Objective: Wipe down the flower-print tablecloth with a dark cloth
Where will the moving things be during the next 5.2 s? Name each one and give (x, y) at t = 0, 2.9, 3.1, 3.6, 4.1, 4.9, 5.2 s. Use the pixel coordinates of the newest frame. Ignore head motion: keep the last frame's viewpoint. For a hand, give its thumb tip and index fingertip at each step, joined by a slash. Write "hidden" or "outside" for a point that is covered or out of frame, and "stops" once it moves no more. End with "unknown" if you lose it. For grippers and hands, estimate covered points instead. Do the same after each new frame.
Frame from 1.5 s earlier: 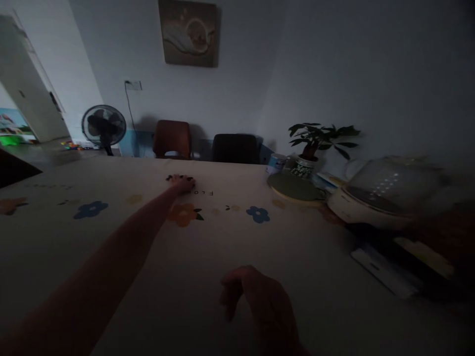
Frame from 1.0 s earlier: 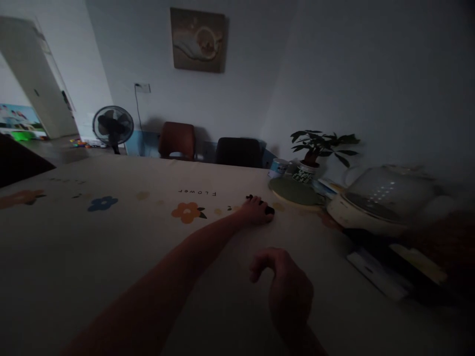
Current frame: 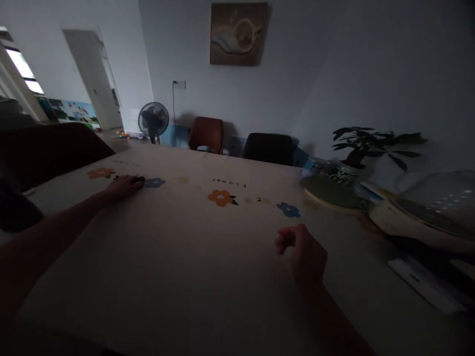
small dark wiping cloth: (131, 181) (101, 192) (111, 191) (221, 196) (187, 190) (130, 180) (129, 188)
left hand: (142, 182)/(137, 180) (122, 187)/(107, 190) (132, 186)/(117, 189) (232, 202)/(226, 192) unknown
right hand: (295, 222)/(278, 235) (320, 232)/(294, 236) (315, 233)/(291, 237) (307, 237)/(283, 242) (311, 243)/(285, 243) (294, 235)/(277, 246) (287, 235)/(272, 246)

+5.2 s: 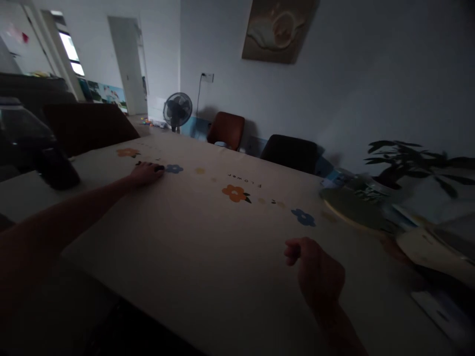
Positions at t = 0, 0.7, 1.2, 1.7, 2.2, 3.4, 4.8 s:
small dark wiping cloth: (152, 169) (143, 183) stops
left hand: (163, 171)/(159, 168) (121, 254)/(141, 245) (120, 231)/(119, 232) unknown
right hand: (304, 238)/(286, 247) (294, 243)/(278, 252) (300, 245)/(281, 250) (297, 246)/(279, 251) (296, 248)/(280, 255) (287, 230)/(277, 238) (285, 227)/(283, 249)

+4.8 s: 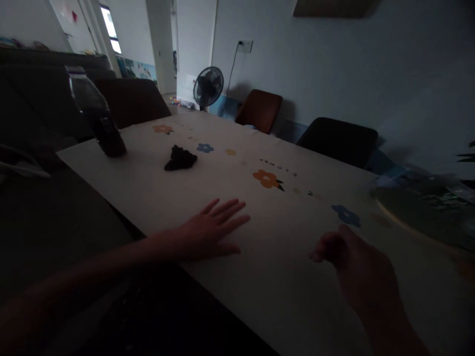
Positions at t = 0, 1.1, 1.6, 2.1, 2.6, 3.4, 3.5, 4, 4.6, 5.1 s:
small dark wiping cloth: (180, 158) (262, 212) (290, 192) (176, 135) (184, 148) (280, 240) (254, 224) (139, 167) (232, 258) (347, 318)
left hand: (237, 250)/(249, 217) (271, 236)/(278, 223) (300, 206)/(298, 202) (190, 134)/(184, 136) (199, 153)/(197, 155) (284, 263)/(289, 249) (256, 243)/(261, 232) (146, 170)/(150, 165) (228, 287)/(248, 265) outside/(365, 337)
right hand: (335, 221)/(326, 242) (313, 225)/(304, 244) (351, 226)/(331, 244) (337, 224)/(325, 243) (320, 222)/(309, 241) (356, 227)/(336, 243) (352, 227)/(334, 245) (331, 228)/(318, 247) (371, 231)/(343, 244) (439, 240)/(392, 246)

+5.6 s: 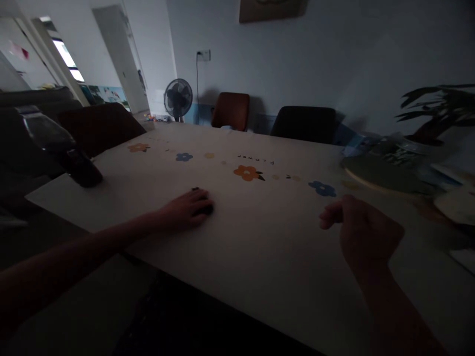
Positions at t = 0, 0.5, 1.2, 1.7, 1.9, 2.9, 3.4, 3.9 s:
small dark wiping cloth: (202, 203) (146, 170) (252, 184) (252, 184) (248, 183) (165, 152) (234, 164) (328, 181)
left hand: (204, 215)/(211, 204) (156, 168)/(154, 168) (254, 166)/(250, 164) (182, 167)/(186, 169) (185, 172)/(190, 174) (164, 153)/(168, 157) (166, 156)/(170, 157) (168, 156)/(172, 157)
right hand: (342, 198)/(325, 210) (322, 199)/(311, 215) (323, 198)/(314, 214) (277, 204)/(280, 195) (245, 182)/(253, 173) (161, 153)/(164, 151) unknown

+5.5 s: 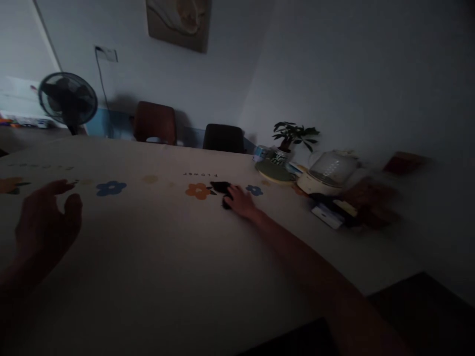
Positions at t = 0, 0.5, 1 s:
small dark wiping cloth: (224, 193) (283, 199) (201, 225)
right hand: (225, 197)/(226, 189) (281, 201)/(282, 198) (192, 244)/(192, 218)

